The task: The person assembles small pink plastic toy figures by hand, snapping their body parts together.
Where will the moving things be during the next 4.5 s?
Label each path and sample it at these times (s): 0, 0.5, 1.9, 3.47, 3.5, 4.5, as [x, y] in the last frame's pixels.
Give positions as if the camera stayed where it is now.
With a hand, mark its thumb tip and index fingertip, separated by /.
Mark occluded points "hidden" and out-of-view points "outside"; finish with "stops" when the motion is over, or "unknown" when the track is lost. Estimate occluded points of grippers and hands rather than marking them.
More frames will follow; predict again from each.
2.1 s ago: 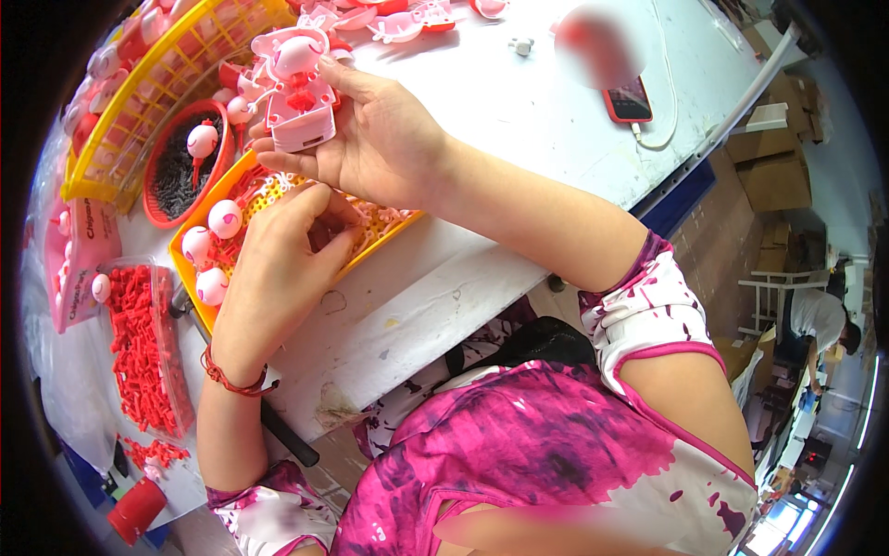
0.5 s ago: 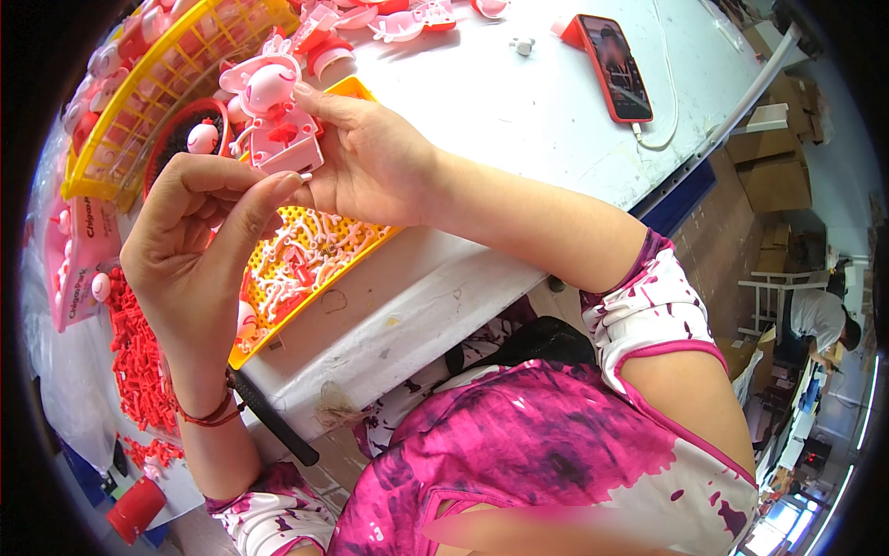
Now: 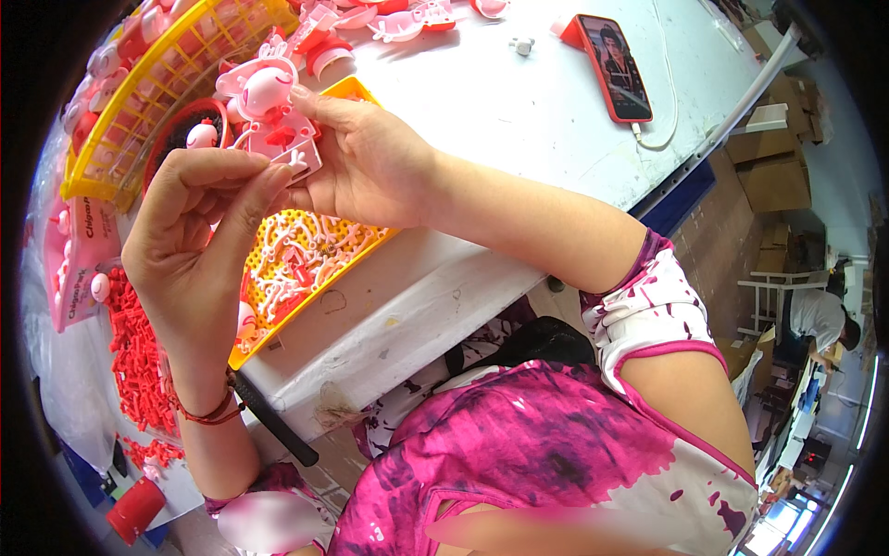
pink pig toy front half with inner mechanism: [275, 118] [274, 119] [269, 147] [261, 157] [262, 156] [254, 180]
small pale pink toy arm piece: [296, 158] [301, 142] [276, 127] [284, 128] [285, 128] [275, 161]
left hand: [266, 187]/[255, 161] [255, 179]/[252, 137] [247, 153]/[252, 130] [226, 158]/[254, 120] [229, 155]/[252, 120] [234, 176]/[233, 154]
right hand: [304, 81]/[244, 94] [301, 83]/[243, 109] [303, 108]/[237, 137] [286, 125]/[229, 156] [285, 129]/[230, 162] [269, 172]/[251, 194]

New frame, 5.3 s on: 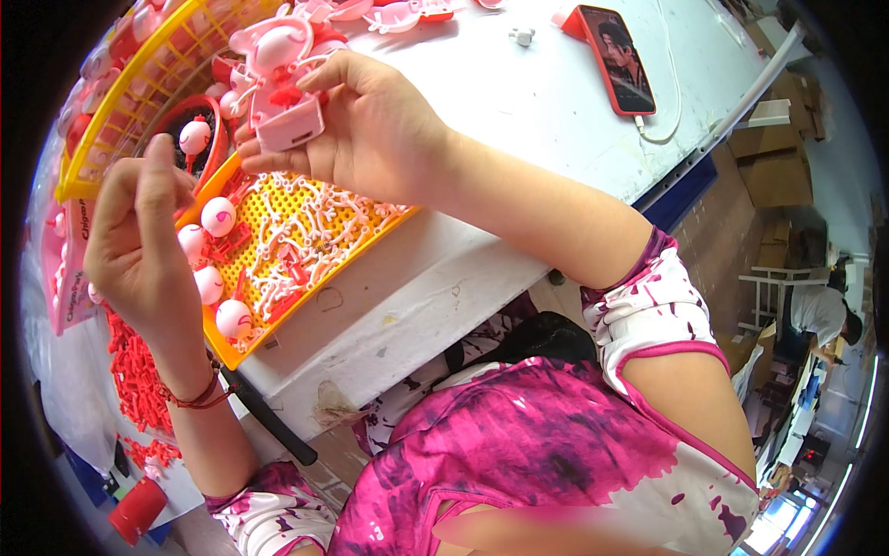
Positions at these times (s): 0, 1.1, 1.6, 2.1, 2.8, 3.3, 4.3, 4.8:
pink pig toy front half with inner mechanism: [283, 86] [287, 76] [285, 86] [280, 97] [276, 103] [272, 107] [263, 139] [266, 145]
small pale pink toy arm piece: [311, 63] [316, 54] [313, 63] [309, 74] [304, 79] [299, 83] [288, 113] [287, 122]
left hand: [152, 153]/[168, 151] [204, 173]/[198, 184] [173, 175]/[170, 158] [176, 170]/[173, 152] [179, 164]/[176, 151] [163, 157]/[161, 152] [179, 146]/[184, 110] [236, 169]/[234, 137]
right hand: [304, 76]/[248, 100] [312, 63]/[257, 84] [312, 73]/[260, 95] [305, 85]/[255, 110] [299, 95]/[245, 114] [298, 94]/[248, 119] [286, 121]/[236, 150] [289, 125]/[239, 151]

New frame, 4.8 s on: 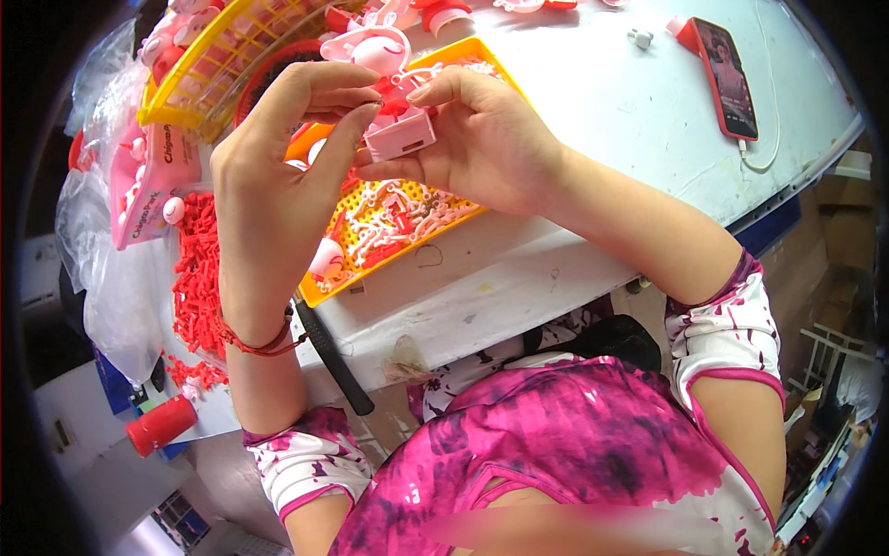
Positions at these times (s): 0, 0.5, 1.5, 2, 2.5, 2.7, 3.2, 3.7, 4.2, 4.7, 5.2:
pink pig toy front half with inner mechanism: [390, 95] [391, 99] [392, 82] [424, 18] outside outside outside outside stops
pink and red pig toy back shell: hidden hidden hidden hidden hidden hidden outside [322, 48] [340, 61] [338, 74] [348, 66]
small pale pink toy arm piece: [415, 76] [418, 81] [429, 63] hidden hidden hidden hidden hidden hidden hidden hidden
left hand: [359, 111]/[362, 79] [374, 117]/[385, 75] [277, 74]/[277, 52] [282, 98]/[278, 97] [321, 69]/[319, 53] [368, 15]/outside outside [308, 65]/[297, 59] [301, 84]/[345, 28] [283, 68]/[327, 45] [296, 70]/[339, 48]
right hand: [418, 79]/[359, 96] [413, 90]/[363, 99] [426, 66]/[352, 87] outside outside outside outside outside outside outside outside

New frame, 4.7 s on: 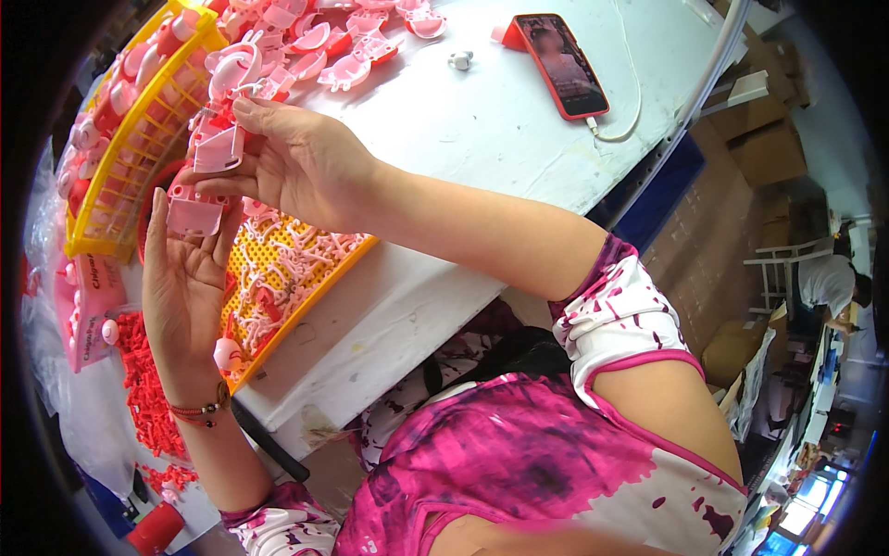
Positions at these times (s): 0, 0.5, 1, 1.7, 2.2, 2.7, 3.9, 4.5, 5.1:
pink pig toy front half with inner mechanism: [222, 114] [224, 115] [200, 134] [202, 160] [202, 157] [205, 159] [210, 157] [204, 160] [197, 164]
pink and red pig toy back shell: [196, 199] [199, 192] [109, 176] [151, 161] [144, 164] [151, 165] [175, 160] [165, 167] [155, 174]
small pale pink toy arm piece: hidden hidden [216, 127] [209, 169] [200, 167] [200, 168] [196, 159] [191, 169] [197, 175]
left hand: [154, 207]/[184, 173] [161, 210]/[191, 176] [121, 228]/[104, 188] [154, 223]/[135, 168] [139, 231]/[126, 169] [163, 229]/[128, 170] [173, 211]/[154, 169] [183, 216]/[143, 171] [184, 224]/[140, 174]
right hand: [241, 97]/[221, 110] [243, 97]/[212, 110] [203, 146]/[190, 130] [196, 202]/[196, 152] [191, 209]/[191, 162] [192, 206]/[191, 161] [198, 192]/[201, 148] [195, 199]/[195, 149] [195, 203]/[184, 163]

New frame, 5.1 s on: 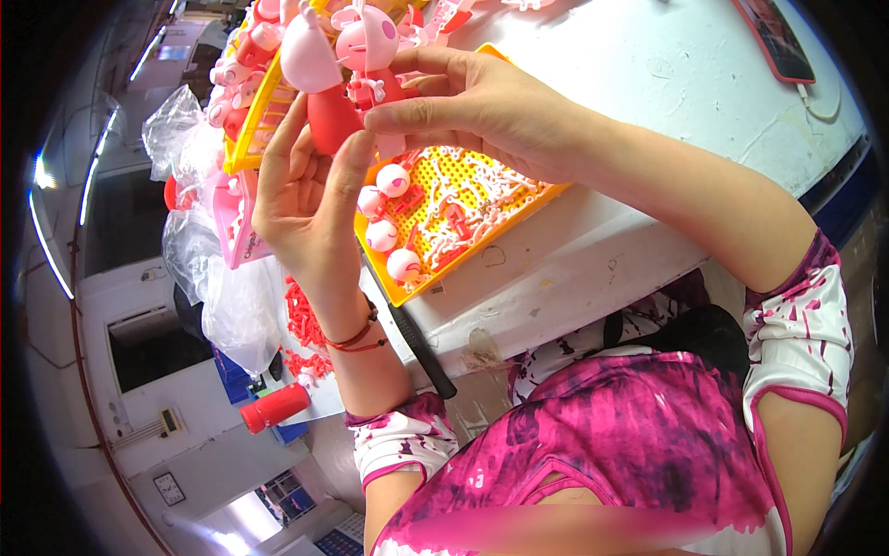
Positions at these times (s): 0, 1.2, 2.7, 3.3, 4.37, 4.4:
pink pig toy front half with inner mechanism: [372, 78] [388, 85] [351, 98] [380, 110] [418, 91] [416, 92]
pink and red pig toy back shell: [321, 92] [346, 90] [327, 102] [382, 129] [423, 109] [421, 112]
left hand: [362, 137]/[302, 94] [309, 133]/[336, 97] [375, 130]/[318, 98] [376, 139]/[354, 94] [426, 136]/[388, 83] [426, 136]/[388, 82]
right hand: [374, 116]/[357, 79] [373, 87]/[364, 93] [379, 86]/[390, 15] [385, 89]/[374, 73] [441, 118]/[409, 70] [442, 116]/[410, 67]

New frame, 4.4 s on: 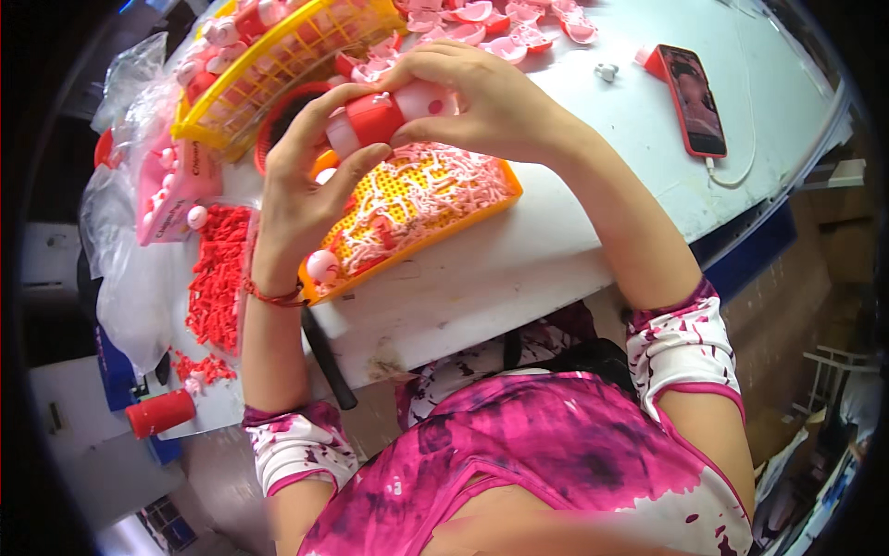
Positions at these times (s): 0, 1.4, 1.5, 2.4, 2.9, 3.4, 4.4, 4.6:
pink pig toy front half with inner mechanism: [386, 108] [360, 136] [352, 134] [346, 107] [350, 134] [366, 123] [416, 158] [417, 162]
pink and red pig toy back shell: [383, 126] [361, 119] [354, 115] [342, 90] [346, 120] [365, 107] [412, 139] [413, 143]
left hand: [381, 148]/[366, 92] [319, 135]/[316, 94] [302, 128]/[298, 91] [274, 112]/[285, 82] [356, 163]/[348, 119] [378, 153]/[356, 101] [437, 179]/[407, 131] [435, 177]/[409, 147]
right hand: [400, 134]/[388, 85] [358, 175]/[361, 114] [356, 170]/[362, 105] [355, 132]/[360, 76] [366, 159]/[350, 102] [369, 158]/[372, 90] [413, 84]/[401, 109] [403, 90]/[411, 121]

